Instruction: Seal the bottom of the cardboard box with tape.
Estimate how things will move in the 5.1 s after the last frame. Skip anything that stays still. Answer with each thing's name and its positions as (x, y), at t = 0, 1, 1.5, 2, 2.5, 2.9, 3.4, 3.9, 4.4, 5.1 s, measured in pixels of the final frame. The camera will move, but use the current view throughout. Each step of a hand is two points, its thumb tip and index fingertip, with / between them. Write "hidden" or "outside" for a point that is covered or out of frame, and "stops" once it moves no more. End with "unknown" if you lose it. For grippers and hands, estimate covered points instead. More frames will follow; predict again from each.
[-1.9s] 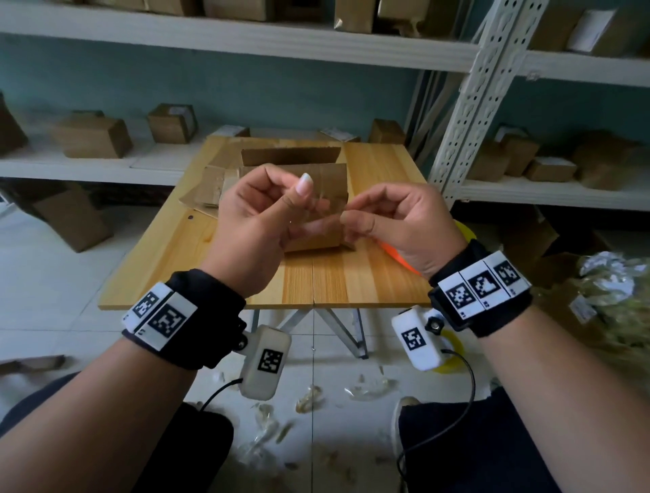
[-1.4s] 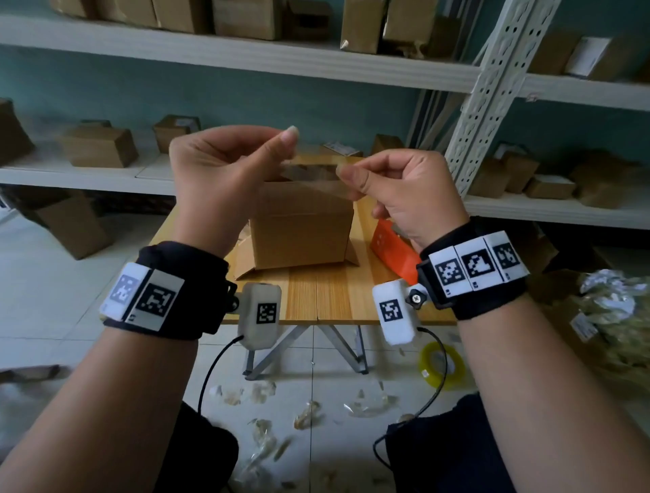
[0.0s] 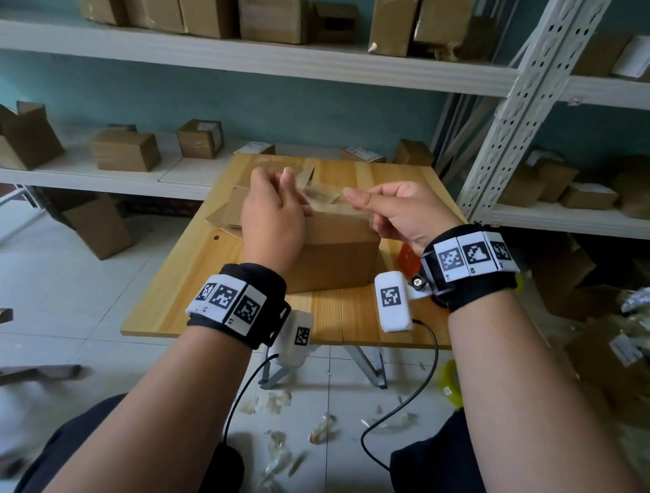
small brown cardboard box: (330, 244) (317, 248) (317, 252) (325, 251) (329, 250) (326, 251) (326, 251) (324, 250) (326, 250) (332, 249)
strip of clear tape: (325, 198) (303, 204) (308, 208) (317, 207) (321, 206) (317, 210) (316, 211) (317, 212) (320, 213) (324, 212)
left hand: (286, 167)/(288, 184) (262, 187)/(264, 197) (264, 202)/(268, 212) (276, 182)/(279, 198) (270, 181)/(275, 193) (272, 186)/(271, 201) (273, 187)/(260, 194) (279, 194)/(265, 199) (278, 196)/(271, 206) (279, 198)/(291, 196)
right hand: (346, 192)/(354, 209) (323, 192)/(346, 204) (346, 186)/(356, 195) (361, 198)/(369, 197) (362, 195)/(371, 186) (359, 195)/(378, 185) (357, 198)/(379, 183) (357, 197)/(378, 185) stops

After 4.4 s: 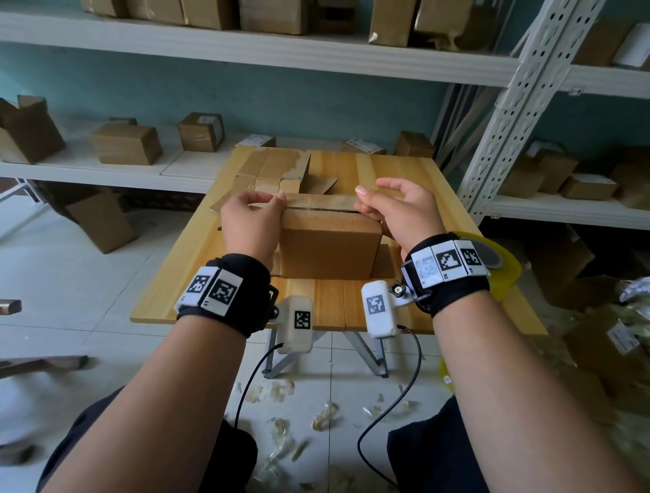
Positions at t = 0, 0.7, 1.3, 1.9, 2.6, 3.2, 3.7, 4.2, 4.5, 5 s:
small brown cardboard box: (329, 237) (333, 236) (336, 237) (336, 236) (337, 236) (339, 236) (340, 236) (339, 232) (337, 234) (343, 232)
strip of clear tape: (322, 202) (326, 202) (335, 203) (341, 202) (341, 204) (341, 204) (341, 205) (339, 202) (336, 203) (343, 211)
left hand: (281, 186)/(274, 196) (281, 188)/(294, 186) (302, 183)/(303, 182) (299, 184)/(301, 184) (298, 184)/(299, 184) (295, 185)/(299, 184) (293, 193)/(308, 202) (301, 191)/(290, 198) (293, 196)/(307, 220) (310, 203)/(319, 212)
right hand: (362, 188)/(378, 179) (360, 189)/(379, 180) (367, 183)/(387, 176) (379, 186)/(389, 203) (379, 199)/(384, 206) (376, 203)/(370, 229) (384, 192)/(378, 231) (398, 212)/(379, 201) (378, 195)/(384, 220) (375, 187)/(392, 201)

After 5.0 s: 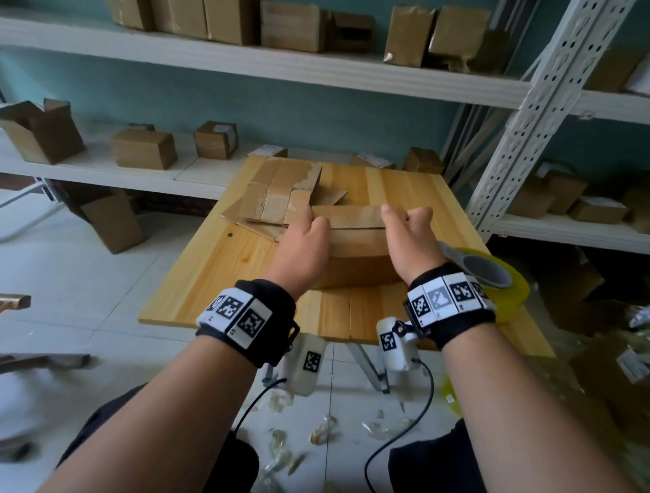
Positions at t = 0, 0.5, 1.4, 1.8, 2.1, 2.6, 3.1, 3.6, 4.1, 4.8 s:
small brown cardboard box: (352, 244) (359, 241) (356, 245) (356, 241) (355, 238) (354, 236) (347, 231) (346, 230) (351, 229) (355, 208)
strip of clear tape: (353, 224) (361, 224) (354, 232) (356, 227) (356, 223) (354, 220) (351, 218) (347, 221) (351, 226) (353, 201)
left hand: (321, 214)/(329, 223) (328, 205)/(322, 223) (326, 209)/(327, 242) (315, 203)/(326, 220) (329, 211)/(329, 234) (312, 186)/(306, 204) (339, 207)/(318, 219) (306, 205)/(318, 231) (311, 215)/(321, 231) (305, 193)/(310, 188)
right hand: (386, 201)/(401, 216) (398, 209)/(398, 212) (374, 212)/(397, 223) (399, 211)/(392, 221) (380, 209)/(391, 223) (404, 202)/(432, 207) (378, 211)/(402, 207) (394, 216)/(386, 223) (389, 222)/(398, 214) (395, 204)/(392, 203)

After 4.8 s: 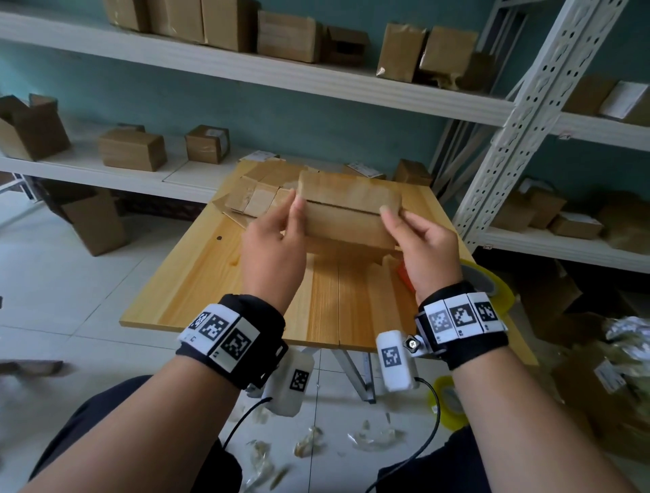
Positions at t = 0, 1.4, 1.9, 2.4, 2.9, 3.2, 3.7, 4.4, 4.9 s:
small brown cardboard box: (347, 213) (338, 216) (358, 214) (338, 205) (332, 201) (345, 208) (342, 206) (342, 214) (344, 221)
strip of clear tape: (345, 206) (336, 206) (364, 215) (368, 212) (356, 213) (354, 219) (347, 212) (341, 214) (345, 218)
left hand: (298, 196)/(302, 192) (276, 194)/(293, 230) (345, 210)/(320, 211) (346, 209)/(321, 187) (324, 200)/(311, 191) (340, 208)/(303, 198) (333, 201)/(290, 167) (290, 184)/(288, 218) (294, 184)/(285, 224)
right hand: (386, 210)/(383, 210) (391, 207)/(399, 181) (377, 204)/(390, 207) (369, 210)/(373, 224) (367, 206)/(371, 209) (365, 219)/(389, 209) (363, 219)/(377, 219) (382, 211)/(401, 254) (398, 209)/(408, 253)

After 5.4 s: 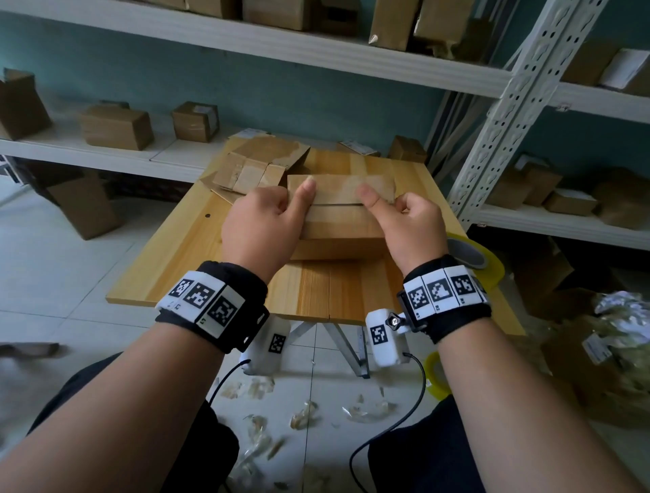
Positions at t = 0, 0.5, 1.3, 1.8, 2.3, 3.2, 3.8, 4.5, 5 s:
small brown cardboard box: (337, 215) (337, 222) (343, 217) (343, 209) (338, 203) (330, 139) (317, 160) (378, 151) (362, 152)
strip of clear tape: (337, 203) (342, 217) (347, 217) (345, 199) (340, 192) hidden hidden hidden hidden
left hand: (311, 177)/(283, 224) (329, 199)/(292, 243) (338, 215)/(295, 241) (306, 176)/(290, 224) (294, 162)/(284, 212) (255, 174)/(297, 195) (273, 176)/(300, 174) (299, 164)/(330, 172) (285, 162)/(304, 170)
right hand: (361, 189)/(391, 220) (359, 198)/(377, 227) (364, 211)/(377, 213) (389, 205)/(399, 221) (383, 199)/(389, 180) (374, 198)/(389, 157) (380, 190)/(372, 179) (392, 201)/(381, 197) (423, 168)/(378, 182)

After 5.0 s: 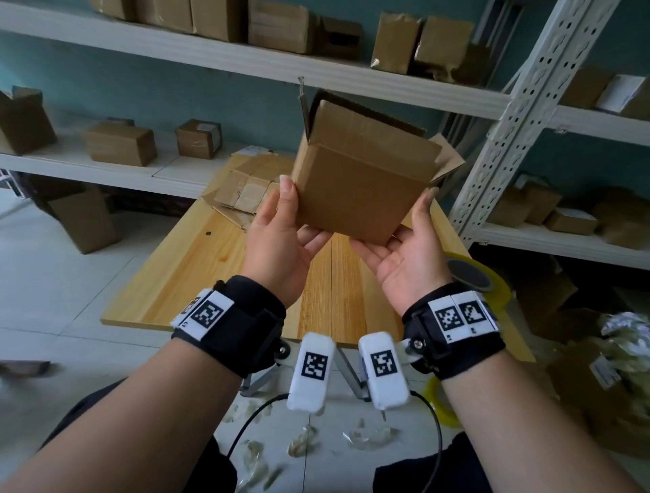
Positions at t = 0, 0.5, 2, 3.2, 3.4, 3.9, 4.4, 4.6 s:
small brown cardboard box: (366, 173) (354, 176) (348, 172) (347, 218) (345, 209) (344, 194) stops
left hand: (289, 183)/(307, 191) (282, 182)/(306, 199) (325, 201)/(314, 196) (252, 167)/(299, 196) (260, 164)/(299, 183) (288, 187)/(288, 176) (285, 188)/(292, 185) (285, 188)/(293, 184)
right hand: (427, 190)/(382, 203) (381, 199)/(367, 216) (392, 209)/(380, 228) (413, 180)/(393, 189) (411, 184)/(387, 196) (368, 221)/(379, 194) (370, 223)/(386, 193) (371, 223)/(387, 195)

